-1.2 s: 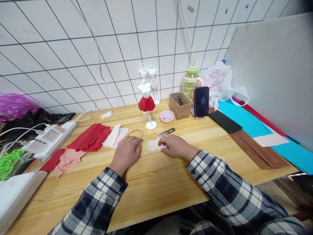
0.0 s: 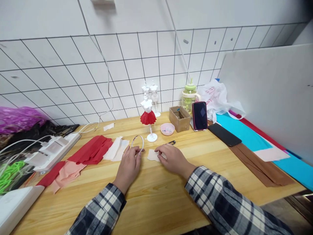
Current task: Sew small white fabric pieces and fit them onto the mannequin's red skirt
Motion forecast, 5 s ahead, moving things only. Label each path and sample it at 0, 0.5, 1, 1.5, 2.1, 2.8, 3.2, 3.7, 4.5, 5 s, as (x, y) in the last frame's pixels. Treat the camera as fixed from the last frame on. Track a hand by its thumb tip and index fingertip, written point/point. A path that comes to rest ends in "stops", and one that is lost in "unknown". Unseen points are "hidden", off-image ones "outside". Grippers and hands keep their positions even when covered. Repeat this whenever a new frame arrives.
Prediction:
thin white tape roll: (138, 144) (133, 143) (128, 143) (131, 145) (130, 146) (150, 150) (150, 150) (149, 150) (149, 152) (148, 152)
small pinkish-white fabric piece: (139, 160) (137, 157) (137, 156) (129, 156) stops
left hand: (141, 153)/(143, 152) (134, 151)/(136, 147) (130, 148)/(131, 148) (133, 148)/(133, 141) (139, 153)/(137, 146) (152, 163)/(156, 154) (149, 162)/(156, 156) (149, 162)/(156, 158) (152, 166)/(157, 161) (151, 164)/(158, 163)
right hand: (160, 156)/(156, 153) (162, 154)/(158, 153) (161, 158)/(157, 156) (165, 150)/(162, 149) (168, 145)/(165, 139) (153, 158)/(154, 147) (154, 159)/(155, 148) (153, 159)/(155, 152) (153, 159)/(156, 155) (155, 160)/(153, 149)

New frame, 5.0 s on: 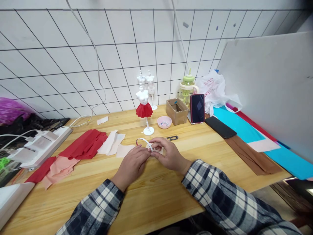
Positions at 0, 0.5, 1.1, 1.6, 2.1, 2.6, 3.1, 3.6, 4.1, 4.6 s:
thin white tape roll: (144, 146) (142, 148) (142, 147) (142, 147) (142, 144) (131, 144) stops
left hand: (147, 158)/(154, 157) (148, 159)/(151, 158) (147, 159)/(151, 159) (147, 157)/(151, 155) (143, 150)/(144, 155) (134, 144)/(132, 138) (149, 158)/(150, 155) (151, 157)/(149, 156) (149, 159)/(150, 156) (148, 156)/(150, 156)
right hand: (151, 153)/(149, 142) (149, 154)/(150, 150) (151, 154)/(152, 152) (152, 150)/(152, 149) (151, 153)/(151, 154) (157, 142)/(156, 141) (156, 142)/(158, 141) (155, 147)/(158, 148) (156, 153)/(157, 154) (154, 153)/(156, 155)

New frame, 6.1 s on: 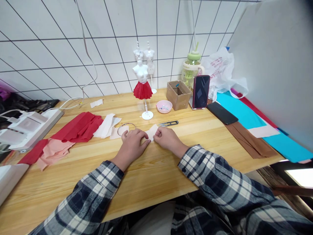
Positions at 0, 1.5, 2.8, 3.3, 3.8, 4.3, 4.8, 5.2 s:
small white fabric piece: (152, 133) (152, 134) (149, 128) stops
thin white tape roll: (127, 129) (127, 129) (125, 127) (131, 123) (144, 129) (142, 130) (143, 130) (145, 129)
left hand: (150, 140)/(148, 140) (149, 141)/(147, 140) (127, 130)/(127, 131) (134, 130)/(135, 124) (148, 138)/(148, 133) (147, 138)/(147, 135) (145, 136)/(146, 138) (144, 136)/(145, 137)
right hand: (156, 137)/(157, 138) (160, 135)/(156, 133) (158, 136)/(157, 135) (152, 134)/(150, 126) (149, 135)/(150, 128) (150, 135)/(151, 136) (152, 132)/(150, 125) (155, 130)/(151, 126)

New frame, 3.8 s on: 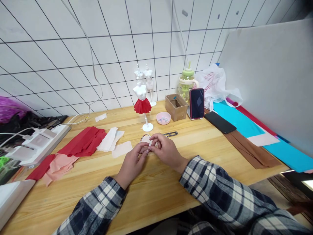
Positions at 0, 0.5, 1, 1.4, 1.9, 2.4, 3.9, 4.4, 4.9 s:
thin white tape roll: (145, 142) (143, 143) (144, 142) (146, 142) (144, 143) (138, 151) (127, 140) stops
left hand: (148, 151)/(149, 146) (148, 150)/(148, 147) (146, 148)/(147, 150) (145, 148)/(146, 149) (144, 146)/(143, 151) (146, 148)/(145, 151) (148, 149)/(147, 151) (148, 150)/(148, 151) (152, 156)/(156, 148)
right hand: (150, 147)/(150, 140) (150, 147)/(151, 148) (153, 145)/(150, 138) (155, 142)/(151, 138) (155, 148)/(151, 156) (154, 144)/(155, 145) (150, 147)/(149, 146) (152, 149)/(154, 149) (160, 140)/(159, 141)

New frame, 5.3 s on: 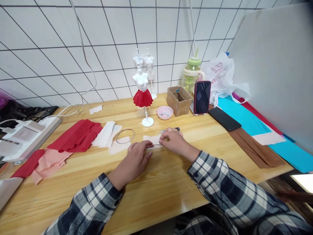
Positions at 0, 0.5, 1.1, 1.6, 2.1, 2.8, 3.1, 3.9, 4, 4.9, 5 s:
small white fabric piece: (152, 140) (153, 142) (153, 141) (153, 141) (154, 141) (150, 147) (150, 145) (149, 135) stops
left hand: (151, 153)/(153, 146) (151, 154)/(155, 144) (154, 157)/(159, 151) (155, 158)/(158, 151) (155, 159)/(159, 151) (140, 143)/(139, 135) (140, 141)/(138, 133) (141, 142)/(143, 145) (142, 143)/(144, 147) (144, 144)/(145, 146) (144, 145)/(146, 146)
right hand: (160, 140)/(160, 143) (161, 143)/(161, 147) (162, 143)/(163, 146) (162, 145)/(163, 147) (165, 145)/(169, 143) (158, 143)/(161, 139) (156, 147)/(159, 146) (158, 137)/(160, 124) (158, 137)/(160, 124) (156, 138)/(158, 126) (154, 142)/(156, 128)

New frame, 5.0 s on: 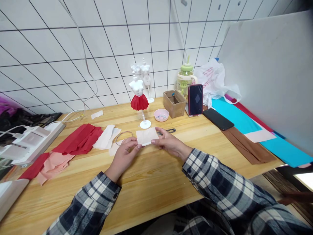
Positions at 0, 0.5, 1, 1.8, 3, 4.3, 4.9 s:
small white fabric piece: (147, 136) (149, 136) (145, 137) (142, 142) stops
right hand: (151, 142)/(153, 129) (150, 144)/(152, 129) (147, 145)/(148, 144) stops

